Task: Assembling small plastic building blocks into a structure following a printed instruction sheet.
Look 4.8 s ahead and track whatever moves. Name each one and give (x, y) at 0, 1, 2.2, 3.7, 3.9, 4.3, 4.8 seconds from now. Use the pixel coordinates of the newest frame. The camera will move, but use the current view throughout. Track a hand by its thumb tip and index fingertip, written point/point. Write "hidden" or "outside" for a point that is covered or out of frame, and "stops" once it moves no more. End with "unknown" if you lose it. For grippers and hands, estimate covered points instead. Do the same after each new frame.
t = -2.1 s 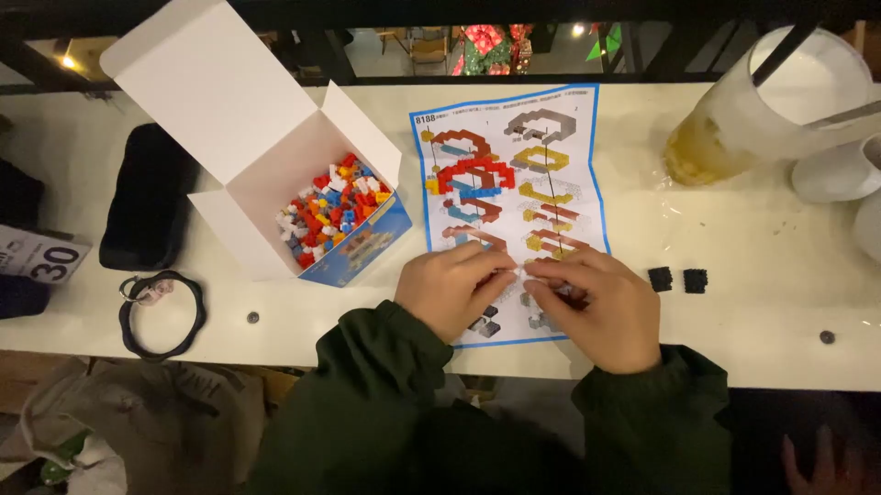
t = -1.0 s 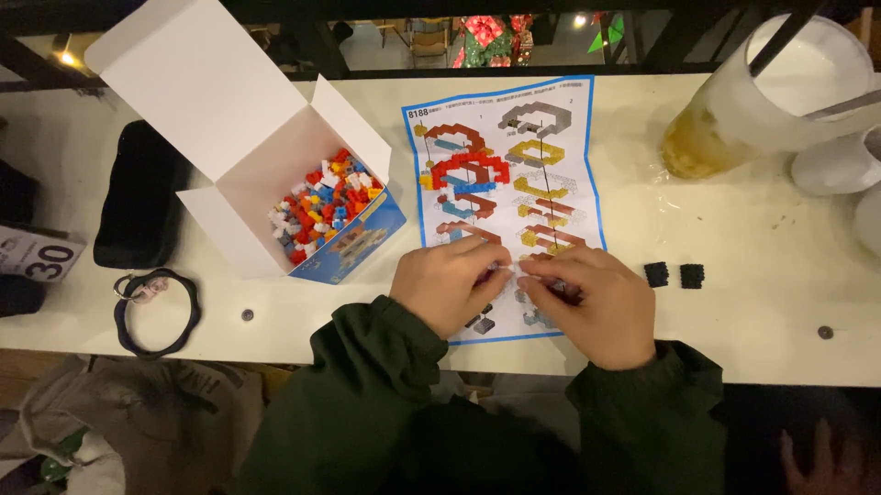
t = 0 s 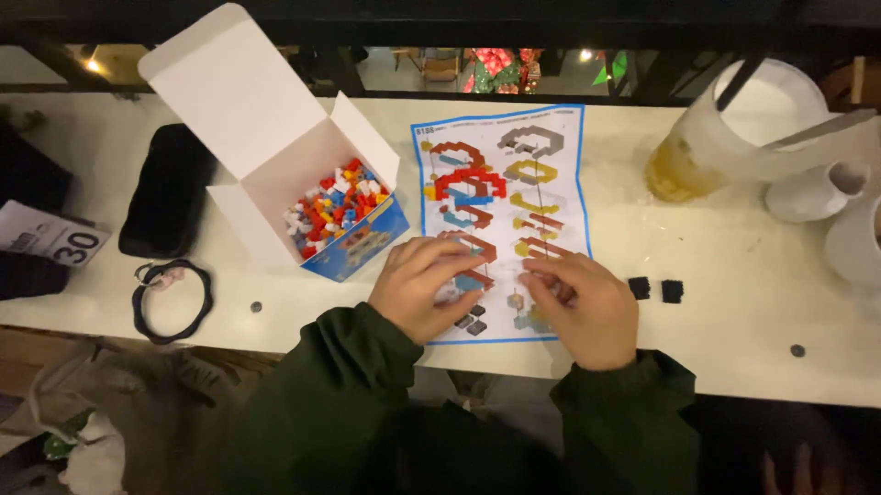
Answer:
small white brick: hidden hidden hidden hidden hidden (349, 161) (500, 259)
left hand: (480, 290)/(484, 257) (308, 197)/(317, 179) (351, 209)/(362, 197) (368, 185)/(373, 181) (380, 182)/(374, 177) (351, 170)/(331, 166) (495, 254)/(482, 255)
right hand: (528, 279)/(529, 264) (539, 272)/(531, 251) (542, 270)/(541, 249) (538, 272)/(539, 251) (541, 272)/(539, 252) (539, 271)/(536, 250) (528, 279)/(530, 256)

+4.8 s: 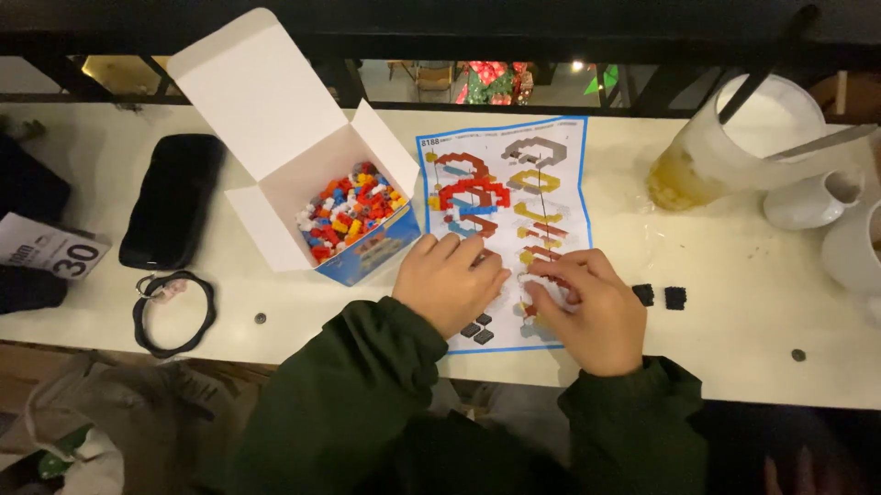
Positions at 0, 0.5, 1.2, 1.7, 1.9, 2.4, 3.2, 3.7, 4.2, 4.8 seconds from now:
left hand: (502, 266)/(488, 267) (512, 276)/(504, 265) (509, 270)/(506, 266) (512, 273)/(508, 270) (511, 272)/(508, 270) (512, 274)/(508, 271) (515, 274)/(511, 273) (503, 290)/(510, 265) (341, 199)/(341, 194) (380, 193)/(367, 183)
right hand: (534, 291)/(535, 268) (533, 291)/(529, 273) (532, 292)/(533, 276) (535, 289)/(533, 270) (534, 288)/(533, 269) (534, 291)/(533, 271) (531, 287)/(529, 274) (536, 282)/(537, 266) (548, 278)/(543, 263) (555, 276)/(546, 260)

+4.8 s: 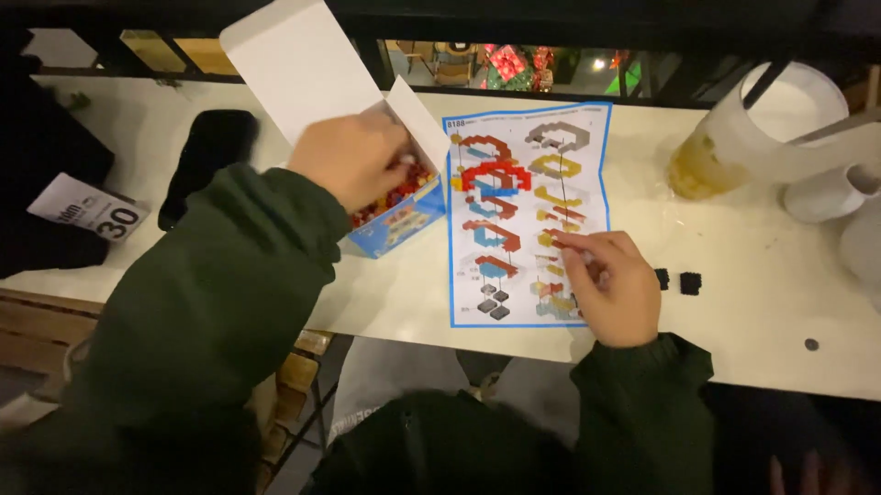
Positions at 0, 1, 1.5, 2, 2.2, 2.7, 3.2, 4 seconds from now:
white block assembly: (555, 252) (567, 255) (573, 256) (571, 258) (576, 258) (587, 258) (598, 259) (586, 262)
small white brick: (407, 159) (500, 310) (498, 307) (498, 309) (498, 307) (498, 308) (498, 309) hidden
left hand: (405, 167)/(393, 157) (501, 314)/(498, 304) (499, 312)/(495, 303) (500, 314)/(496, 303) (500, 310)/(496, 301) (499, 312)/(495, 303) (501, 315)/(496, 304) (523, 246)/(510, 250)
right hand: (571, 253)/(563, 238) (545, 278)/(535, 269) (536, 264)/(522, 257) (531, 266)/(523, 262) (529, 265)/(513, 253) (525, 265)/(501, 254) (583, 256)/(598, 219) (566, 261)/(569, 237)

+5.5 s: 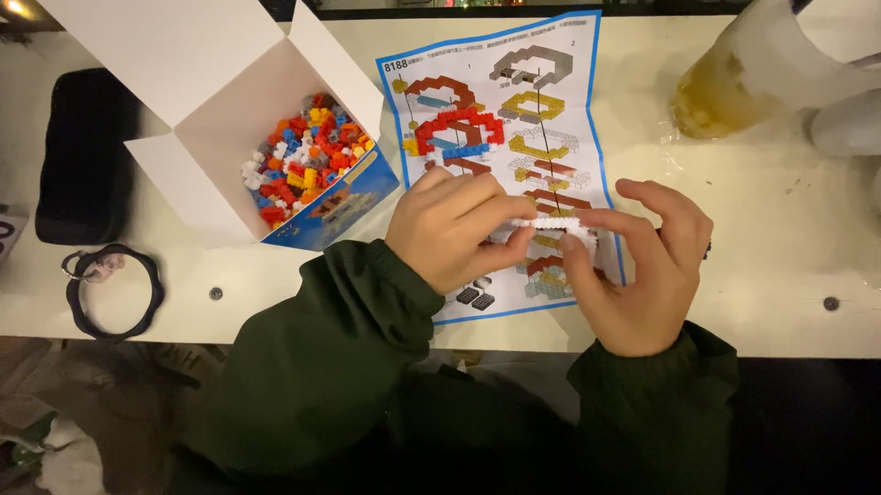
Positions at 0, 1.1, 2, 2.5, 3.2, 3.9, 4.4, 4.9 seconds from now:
white block assembly: (564, 227) (573, 255) (576, 262) (577, 261) (579, 250) (567, 246) (567, 247) (546, 214)
small white brick: (524, 223) (535, 244) (544, 258) (547, 256) (541, 231) (547, 241) (548, 242) (528, 210)
left hand: (529, 216)/(527, 216) (543, 243)/(536, 232) (544, 259)/(550, 246) (540, 258)/(557, 241) (543, 245)/(555, 209) (547, 251)/(557, 223) (548, 251)/(557, 223) (535, 225)/(544, 191)
right hand: (574, 228)/(587, 221) (596, 242)/(576, 239) (569, 257)/(567, 263) (563, 255)/(562, 256) (577, 248)/(562, 236) (573, 251)/(556, 243) (570, 249)/(553, 243) (547, 219)/(545, 208)

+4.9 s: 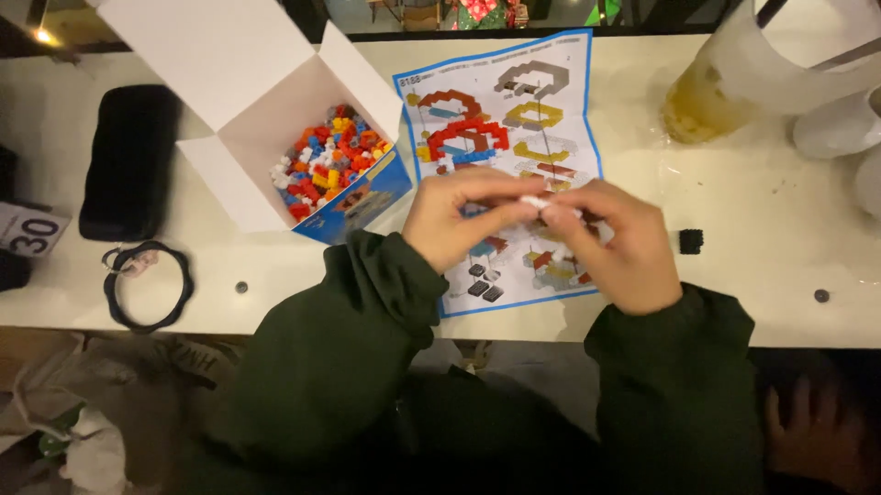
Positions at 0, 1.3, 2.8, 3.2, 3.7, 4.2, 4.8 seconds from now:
white block assembly: (546, 206) (559, 198) (567, 198) (559, 209) (569, 211) (574, 206) (560, 205)
left hand: (536, 215)/(544, 183) (482, 264)/(498, 242) (485, 279)/(465, 229) (476, 258)/(460, 224) (499, 238)/(509, 196) (505, 246)/(507, 214) (499, 240)/(494, 199)
right hand: (547, 213)/(546, 204) (535, 199)/(536, 180) (547, 193)/(543, 177) (538, 212)/(538, 174) (548, 211)/(539, 181) (571, 200)/(556, 164) (552, 195)/(528, 173)

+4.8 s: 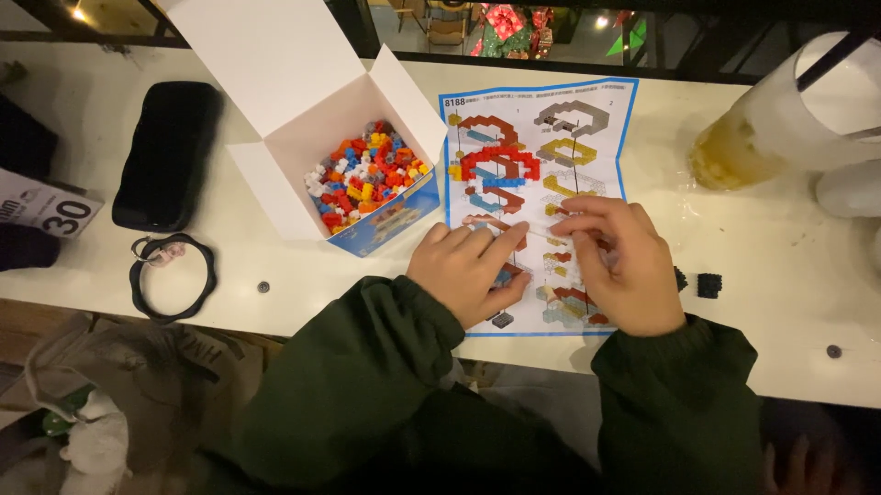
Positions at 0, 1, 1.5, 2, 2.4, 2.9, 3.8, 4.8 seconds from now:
white block assembly: (592, 243) (558, 241) (559, 226) (552, 236) stops
left hand: (526, 270)/(525, 229) (490, 288)/(502, 264) unknown
right hand: (584, 232)/(563, 209) (556, 256)/(559, 218) (570, 239)/(567, 213) (561, 250)/(564, 222) stops

